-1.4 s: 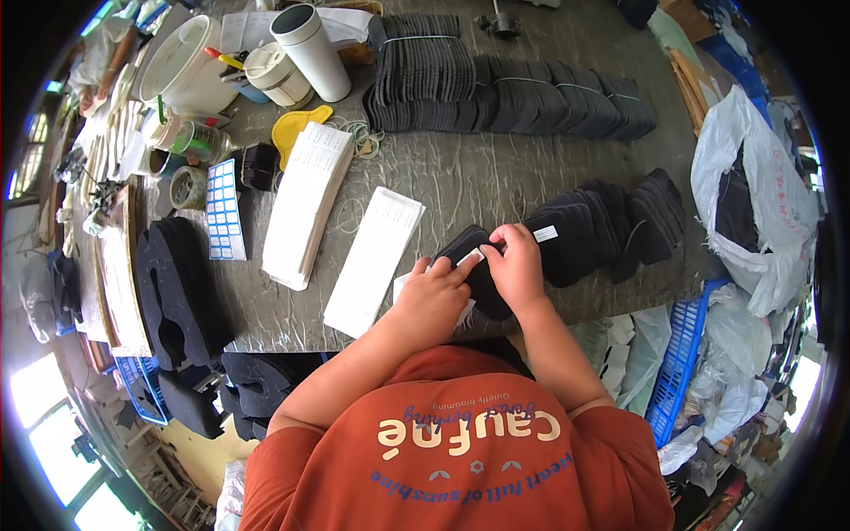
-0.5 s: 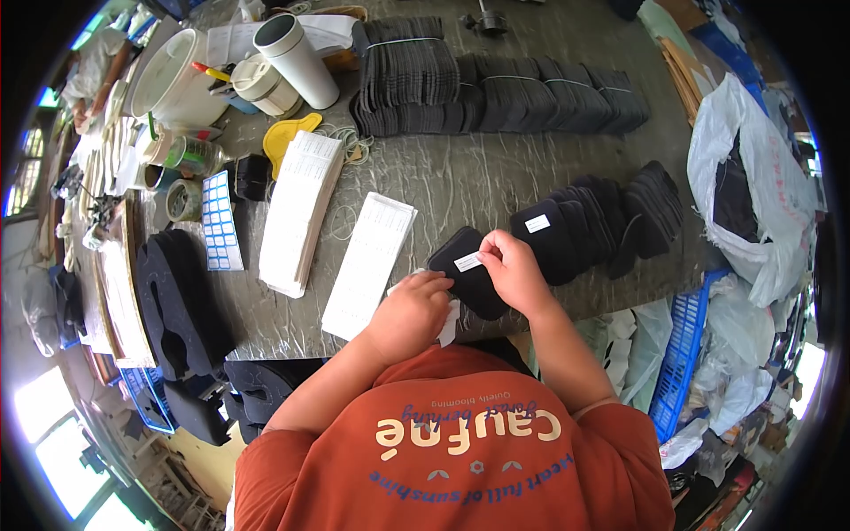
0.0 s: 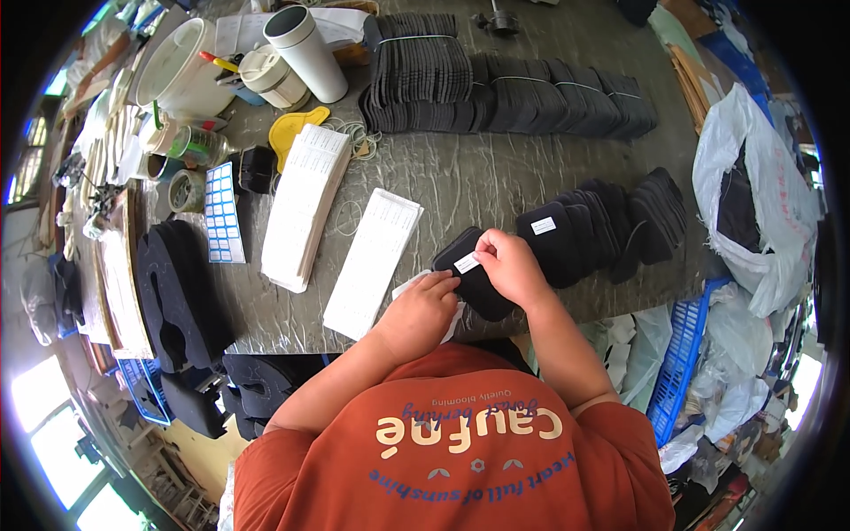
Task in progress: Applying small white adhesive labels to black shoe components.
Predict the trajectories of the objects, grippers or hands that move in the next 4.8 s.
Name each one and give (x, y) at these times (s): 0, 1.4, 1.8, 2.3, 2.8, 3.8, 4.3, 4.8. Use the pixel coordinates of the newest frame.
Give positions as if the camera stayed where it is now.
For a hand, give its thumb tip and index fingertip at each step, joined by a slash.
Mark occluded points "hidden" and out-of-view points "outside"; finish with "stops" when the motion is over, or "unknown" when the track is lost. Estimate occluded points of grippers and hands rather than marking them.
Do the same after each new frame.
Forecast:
black shoe pad: (474, 275) (539, 234) (551, 242) (551, 242) (551, 242) hidden hidden hidden
black shoe pad: hidden (474, 263) (474, 263) (474, 263) (474, 273) (551, 242) stops
white label backing sheet: (441, 313) (449, 316) (447, 313) (448, 323) (454, 320) (457, 327) (455, 328) (467, 322)
small white label: (466, 263) (537, 219) (540, 221) (540, 221) (540, 221) hidden hidden hidden
small white label: hidden hidden (447, 275) (466, 264) (465, 260) (538, 222) stops
left hand: (449, 312)/(444, 305) (446, 296)/(444, 294) (432, 283)/(428, 285) (447, 313)/(443, 305) (453, 310)/(452, 298) (455, 302)/(446, 300) (454, 321)/(445, 312) (460, 309)/(453, 304)
right hand: (473, 255)/(478, 254) (539, 234)/(546, 227) (463, 277)/(467, 277) (474, 256)/(478, 256) (474, 255)/(478, 252) (470, 290)/(475, 290) (472, 257)/(477, 256) (471, 254)/(477, 250)

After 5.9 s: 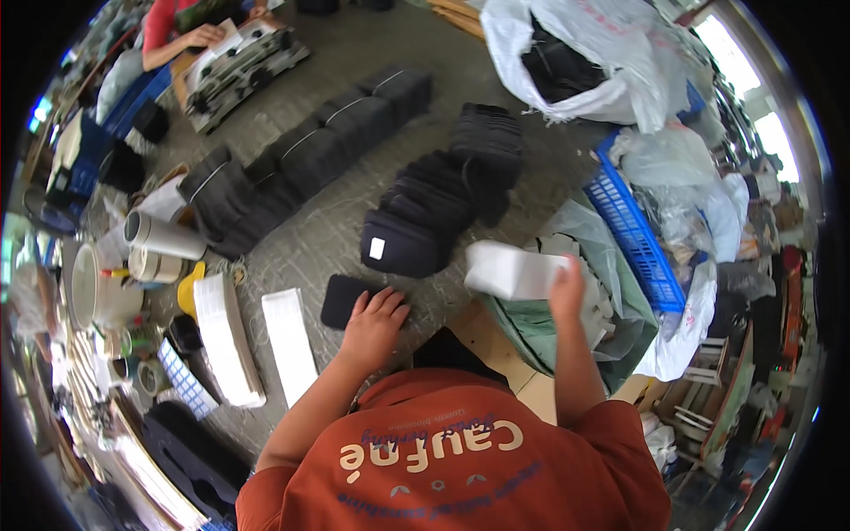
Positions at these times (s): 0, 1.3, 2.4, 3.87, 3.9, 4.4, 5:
black shoe pad: (398, 250) (398, 250) (393, 232) hidden hidden hidden hidden
thick stack of black shoe pads: (422, 215) (431, 210) (403, 232) (424, 283) (424, 283) (422, 287) (420, 290)
short stack of black shoe pads: (351, 303) (318, 306) stops
small white label: (377, 248) (377, 248) (382, 214) hidden hidden hidden hidden
left hand: (402, 329)/(406, 308) (385, 291)/(384, 296) (391, 251)/(379, 229) (386, 278)/(381, 267) (386, 278)/(380, 267) (365, 301)/(369, 277) (372, 289)/(373, 280)
right hand: (559, 270)/(562, 256) (462, 211)/(466, 186) (430, 240)/(418, 208) (426, 258)/(409, 217) (425, 263)/(402, 226) (474, 251)/(421, 228) (452, 280)/(419, 236)

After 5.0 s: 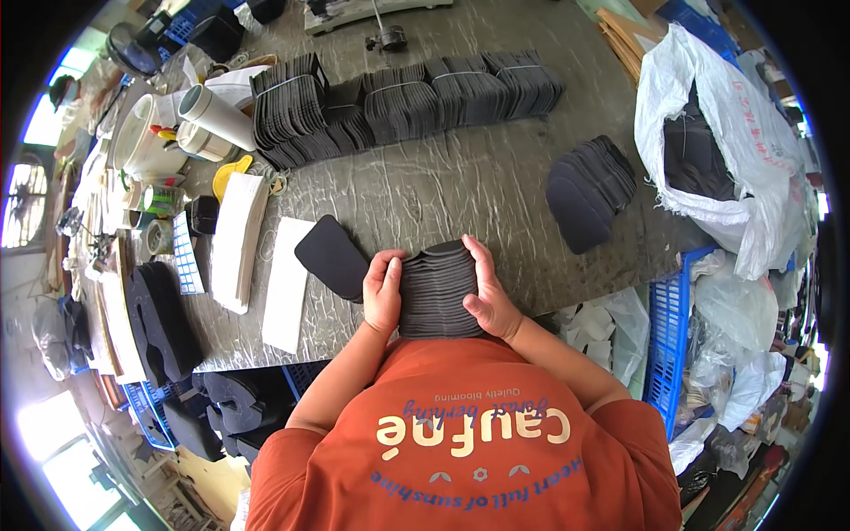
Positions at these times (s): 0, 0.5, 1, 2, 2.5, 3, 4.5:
thick stack of black shoe pads: (437, 292) (430, 294) (438, 279) (435, 276) (495, 211) (591, 222) (471, 266)
pale rubber band: hidden hidden hidden hidden hidden (422, 250) (482, 265)
left hand: (394, 263)/(401, 255) (397, 259)/(404, 260) (437, 323)/(421, 238) (410, 284)/(397, 243) (271, 250)/(270, 247) (412, 222)/(422, 211) (441, 224)/(430, 180)
right hand: (470, 304)/(466, 238) (452, 307)/(413, 272) (456, 305)/(431, 241) (461, 310)/(428, 243) (543, 244)/(509, 194) (465, 250)/(467, 182) (489, 279)/(449, 237)

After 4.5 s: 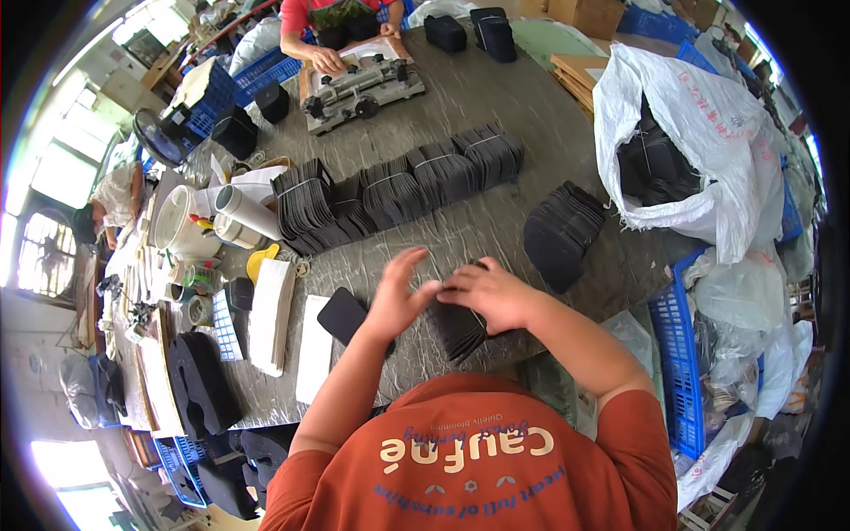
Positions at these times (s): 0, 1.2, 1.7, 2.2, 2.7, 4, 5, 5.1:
thick stack of black shoe pads: (462, 319) (361, 181) (352, 182) stops
stack of black shoe pads: (563, 235) (563, 235) (563, 235) (563, 233) (534, 259) (446, 324) (397, 327) (373, 327)
pale rubber band: (471, 316) (359, 168) (348, 173) (344, 163) stops
black shoe pad: hidden hidden hidden hidden hidden hidden (384, 325) (359, 327)
left hand: (434, 287)/(420, 253) (315, 204)/(286, 196) (303, 208)/(278, 197) (437, 291)/(432, 263) (513, 276)/(522, 228) (437, 329)/(436, 324) (322, 346)/(311, 345) (313, 346)/(307, 344)
right hand: (485, 329)/(445, 299) (371, 183)/(393, 161) (352, 189)/(385, 166) (560, 271)/(582, 224) (533, 290)/(558, 238) (443, 328)/(454, 290) (445, 335)/(443, 273) (434, 348)/(425, 281)

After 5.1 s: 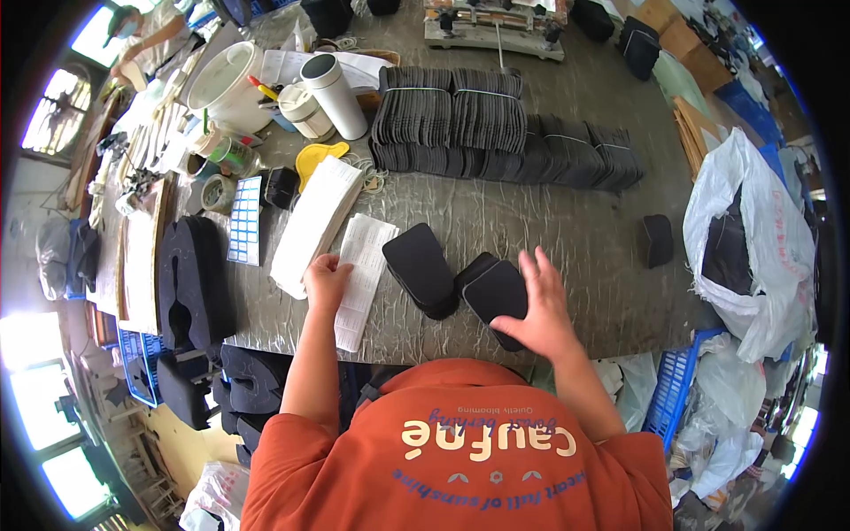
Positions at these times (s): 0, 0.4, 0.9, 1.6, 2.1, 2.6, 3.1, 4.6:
white label sheet: (360, 281) (350, 268) (428, 323) (408, 332) (411, 327) (413, 323) (421, 316) (465, 361)
black shoe pad: (499, 303) (506, 298) (506, 298) (506, 298) (506, 298) (506, 298) (510, 302) (584, 274)
small white label: hidden hidden hidden (515, 282) (498, 287) (498, 285) (500, 281) (580, 258)
left hand: (348, 268)/(340, 264) (338, 255)/(334, 249) (438, 296)/(432, 296) (477, 343)/(469, 334) unknown
right hand: (497, 323)/(522, 255) (484, 319)/(518, 263) (452, 319)/(463, 306) (524, 278)/(524, 276) (506, 281)/(507, 281) (506, 279)/(516, 267) (511, 271)/(523, 265) (517, 288)/(518, 289)

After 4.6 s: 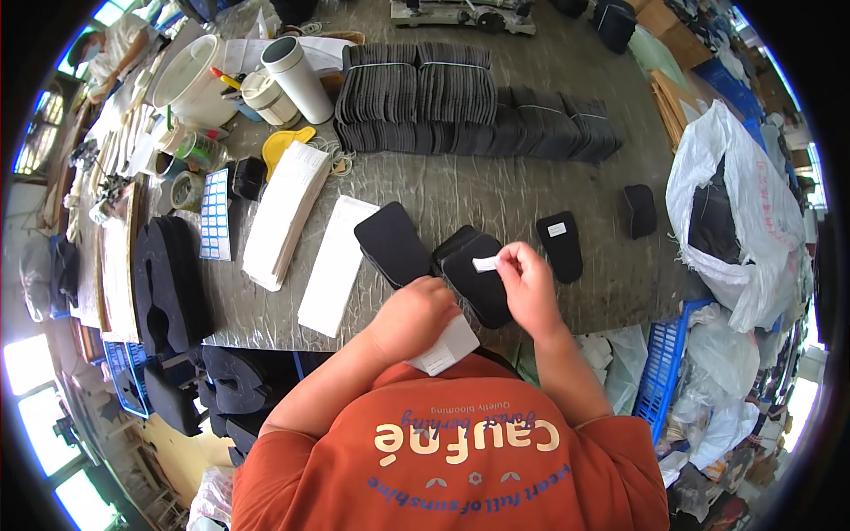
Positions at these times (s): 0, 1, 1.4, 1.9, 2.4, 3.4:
white label sheet: (445, 344) (455, 345) (450, 342) (442, 322) (464, 336) (467, 345)
black shoe pad: (479, 280) (485, 279) (503, 275) (563, 245) stops
small white label: (486, 263) (478, 262) (506, 244) (558, 229) stops
left hand: (452, 314)/(444, 310) (461, 313)/(457, 305) (446, 316)/(448, 309) (456, 280)/(454, 291) (454, 301)/(446, 298) (463, 315)/(460, 306)
right hand: (495, 263)/(497, 265) (486, 259)/(497, 241) (521, 236)/(532, 235) (470, 298)/(478, 291) (492, 270)/(496, 270) (486, 256)/(493, 250)

